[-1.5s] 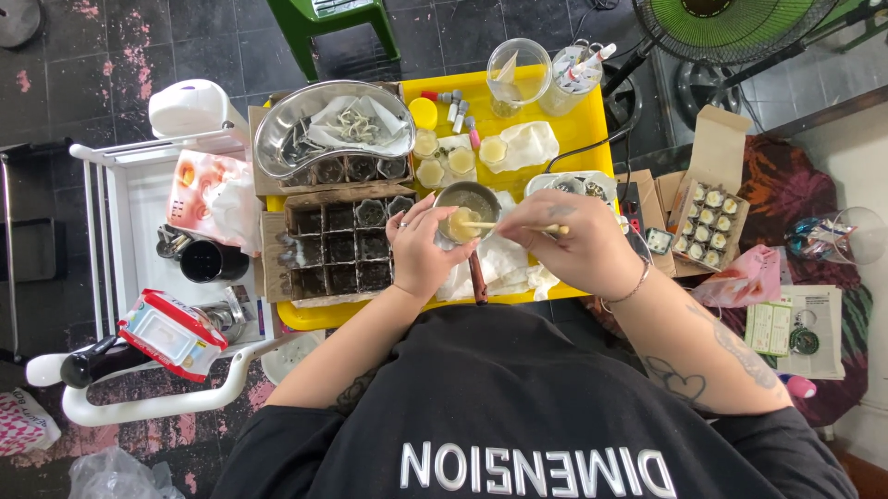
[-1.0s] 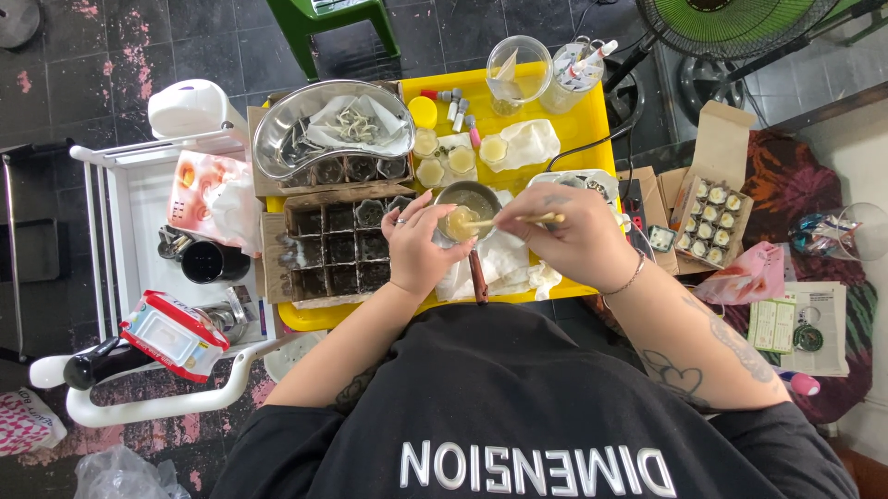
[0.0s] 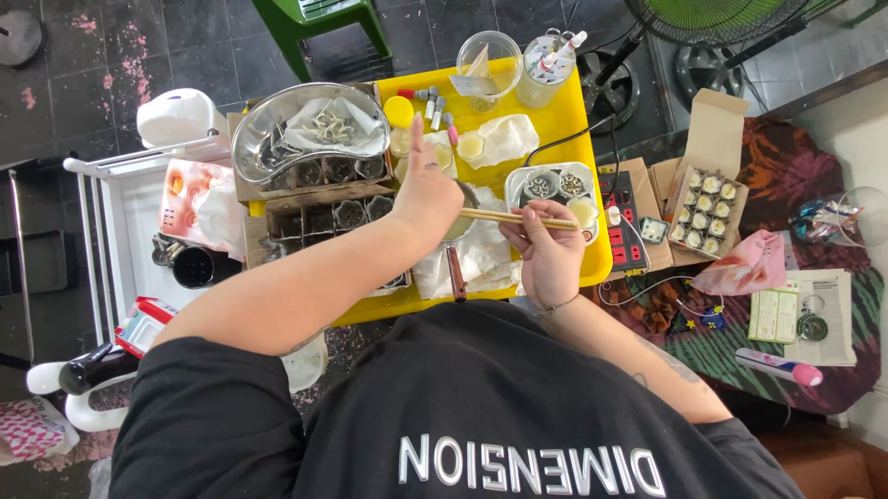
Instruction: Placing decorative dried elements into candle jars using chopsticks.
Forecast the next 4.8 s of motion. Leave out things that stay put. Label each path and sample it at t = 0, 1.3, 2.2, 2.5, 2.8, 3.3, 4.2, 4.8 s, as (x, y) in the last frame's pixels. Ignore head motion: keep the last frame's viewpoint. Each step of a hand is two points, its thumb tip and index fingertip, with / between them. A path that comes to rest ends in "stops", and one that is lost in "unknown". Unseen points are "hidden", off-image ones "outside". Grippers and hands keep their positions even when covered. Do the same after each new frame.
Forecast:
pair of wooden chopsticks: (516, 219) (505, 226) (505, 238) (515, 221) (527, 207) (530, 211) (493, 227) (564, 197)
left hand: (432, 205)/(428, 202) (442, 229)/(431, 198) (439, 236)/(435, 203) (435, 211)/(438, 201) (439, 191)/(430, 195) (447, 185)/(440, 191) (429, 230)/(420, 190) (457, 233)/(444, 200)
right hand: (531, 213)/(533, 206) (525, 225)/(525, 220) (517, 244)/(514, 238) (528, 216)/(527, 204) (547, 198)/(547, 186) (549, 201)/(550, 193) (497, 232)/(496, 223) (604, 196)/(608, 187)

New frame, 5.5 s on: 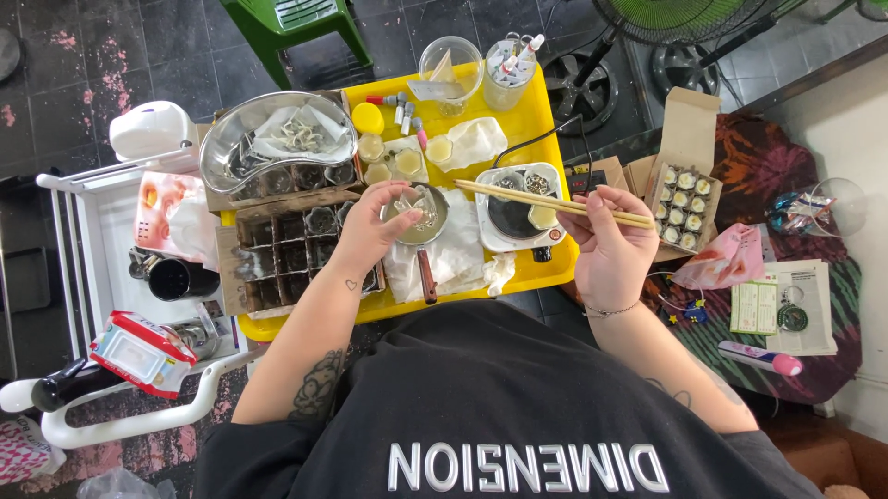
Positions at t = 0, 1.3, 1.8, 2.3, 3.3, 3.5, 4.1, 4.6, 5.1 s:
pair of wooden chopsticks: (555, 204) (593, 217) (608, 219) (632, 213) (630, 224) (611, 231) (594, 235) (623, 226) (673, 225)
small hexagonal glass candle jar: (409, 208) hidden (471, 246) (506, 224) (514, 219) stops
left hand: (418, 218)/(414, 198) (455, 260)/(456, 251) (479, 271)/(464, 240) (505, 250)/(493, 221) (496, 250)/(480, 227) (491, 247)/(472, 198) (500, 245)/(488, 183) (525, 258)/(495, 198) (550, 243)/(517, 217)
right hand: (598, 201)/(599, 192) (642, 230)/(651, 222) (658, 234)/(665, 225) (688, 227)/(695, 217) (682, 224)/(688, 217) (651, 228)/(653, 219) (619, 232)/(623, 224) (656, 221)/(662, 211) (711, 216)/(718, 206)

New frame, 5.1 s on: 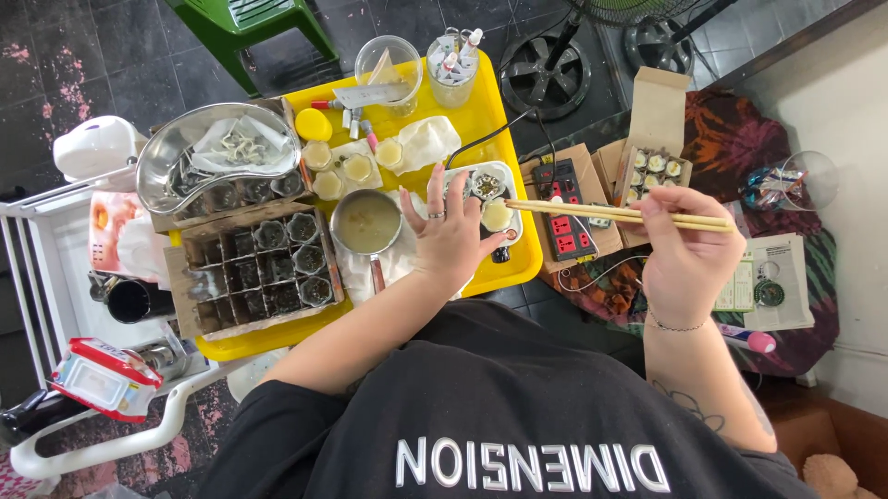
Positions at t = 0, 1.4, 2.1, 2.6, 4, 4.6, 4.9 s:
pair of wooden chopsticks: (617, 213) (605, 219) (601, 228) (542, 229) (360, 241) (362, 235) (361, 226)
small hexagonal glass candle jar: (495, 215) (495, 220) (503, 228) (439, 240) (349, 243) stops
left hand: (507, 237)/(471, 213) (507, 240)/(483, 219) (507, 244)/(490, 220) (451, 259)/(425, 229) (366, 260)/(340, 236) stops
right hand: (654, 202)/(660, 191) (636, 207)/(639, 197) (633, 215)/(635, 205) (563, 217)/(562, 209) (354, 242)/(338, 235) (354, 236)/(341, 229) (363, 220)/(351, 209)

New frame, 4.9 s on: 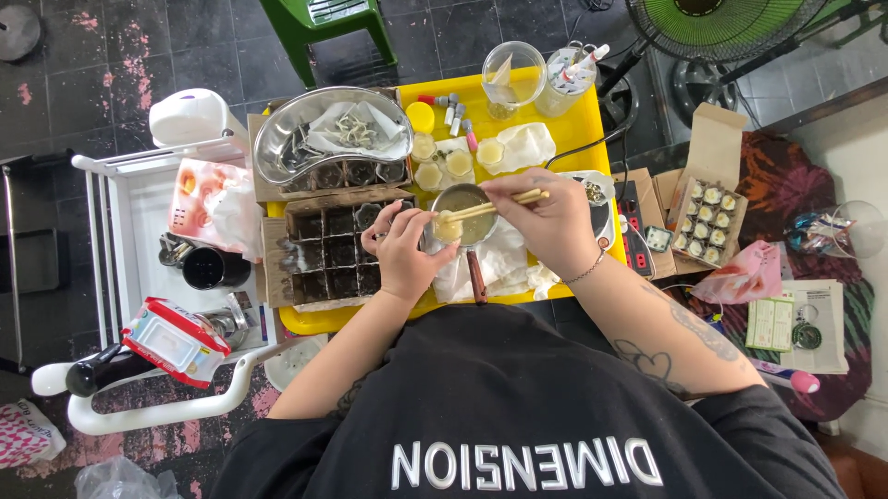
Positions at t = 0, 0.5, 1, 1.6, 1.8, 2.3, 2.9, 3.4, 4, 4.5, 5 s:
pair of wooden chopsticks: (493, 207) (494, 205) (502, 202) (527, 215) (535, 222) (547, 218) (554, 207) (548, 212) (541, 233) (528, 231) (538, 231)
left hand: (454, 245)/(435, 220) (455, 243)/(436, 218) (446, 233)/(432, 209) (452, 240)/(453, 199) (444, 233)/(447, 200) (460, 231)/(469, 199) (446, 214)/(464, 191) (454, 207)/(471, 185) (455, 210)/(470, 184) (449, 230)/(460, 192) (456, 237)/(457, 204)
right hand: (494, 201)/(487, 189) (495, 202)/(485, 187) (510, 189)/(504, 180) (548, 207)/(544, 197) (557, 217)/(555, 206) (570, 211)/(568, 200) (589, 203)/(592, 191) (586, 208)/(588, 197) (568, 242)/(566, 236) (548, 235)/(544, 230) (562, 231)/(559, 225)

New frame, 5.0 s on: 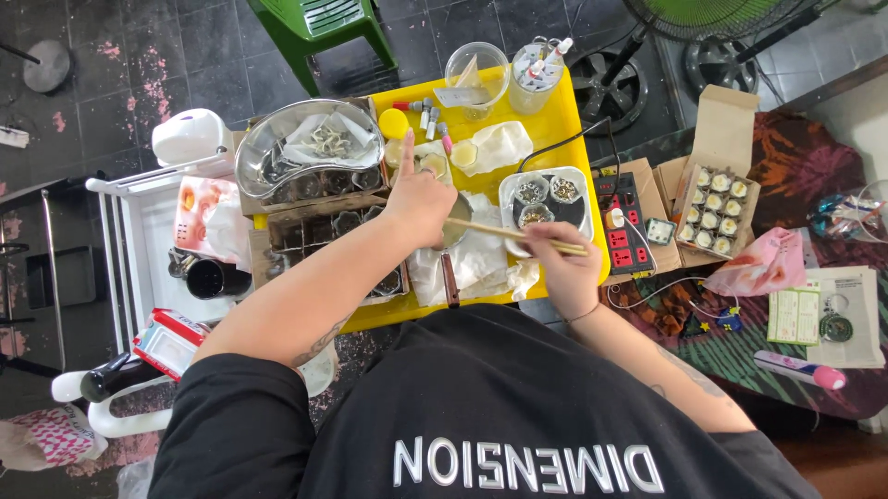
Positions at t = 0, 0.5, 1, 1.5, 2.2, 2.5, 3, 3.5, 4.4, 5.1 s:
pair of wooden chopsticks: (513, 236) (502, 244) (497, 246) (496, 241) (495, 246) (497, 244) (523, 240) (509, 239) (481, 225) (525, 233)
small hexagonal glass candle jar: hidden hidden hidden hidden (434, 226) (426, 220) (423, 218) (406, 208) (406, 225) (408, 220)
left hand: (432, 245)/(432, 212) (430, 250)/(435, 211) (428, 250)/(434, 210) (428, 252)/(434, 212) (430, 249)/(433, 209) (428, 245)/(416, 214) (422, 231)/(414, 211) (414, 228)/(393, 204) (414, 244)/(392, 221) (417, 241)/(393, 215)
right hand: (537, 234)/(534, 229) (514, 247)/(512, 244) (507, 257)/(504, 254) (505, 257)/(497, 250) (489, 259)/(480, 252) (503, 256)/(494, 249) (546, 243)/(543, 236) (521, 245)/(517, 234) (490, 230)/(482, 215) (543, 233)/(543, 221)

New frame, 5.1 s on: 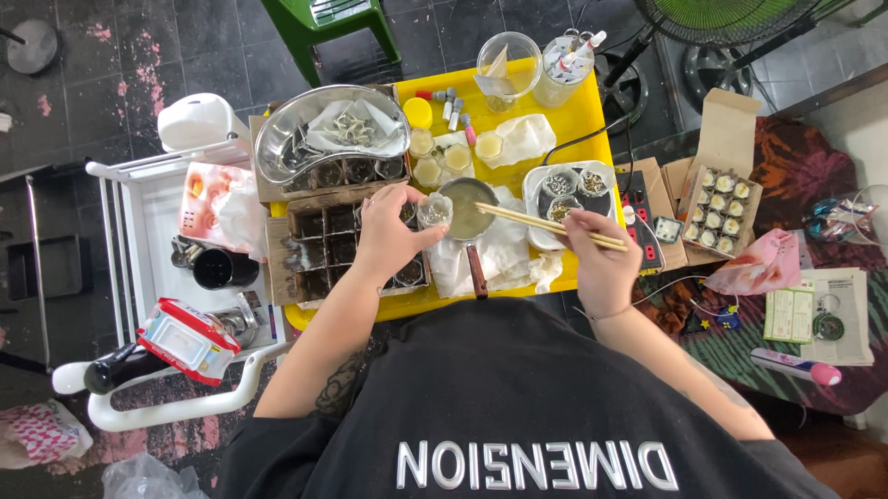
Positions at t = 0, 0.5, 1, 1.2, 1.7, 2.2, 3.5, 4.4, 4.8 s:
pair of wooden chopsticks: (551, 226) (543, 227) (566, 242) (546, 237) (584, 237) (705, 238) (738, 242) (735, 246) (730, 246)
small hexagonal glass candle jar: (563, 211) (563, 211) (563, 211) (563, 211) (563, 211) (563, 211) (583, 222) (594, 214) (594, 214)
small hexagonal glass candle jar: (434, 212) (435, 215) (434, 212) (436, 209) (454, 217) (524, 232) hidden (562, 215) (562, 215)
left hand: (443, 232)/(419, 207) (443, 234)/(420, 208) (442, 232)/(419, 206) (444, 230)/(423, 203) (458, 239)/(448, 205) (527, 254)/(528, 222) (582, 239)/(578, 214) (586, 187)/(577, 166) (559, 204)/(569, 164)
right hand: (569, 226)/(569, 214) (571, 229)/(569, 219) (581, 247)/(580, 239) (569, 243)/(565, 234) (613, 237)/(611, 228) (772, 248)/(776, 238) (801, 251)/(802, 241) (797, 256)/(799, 247) (790, 256)/(794, 246)

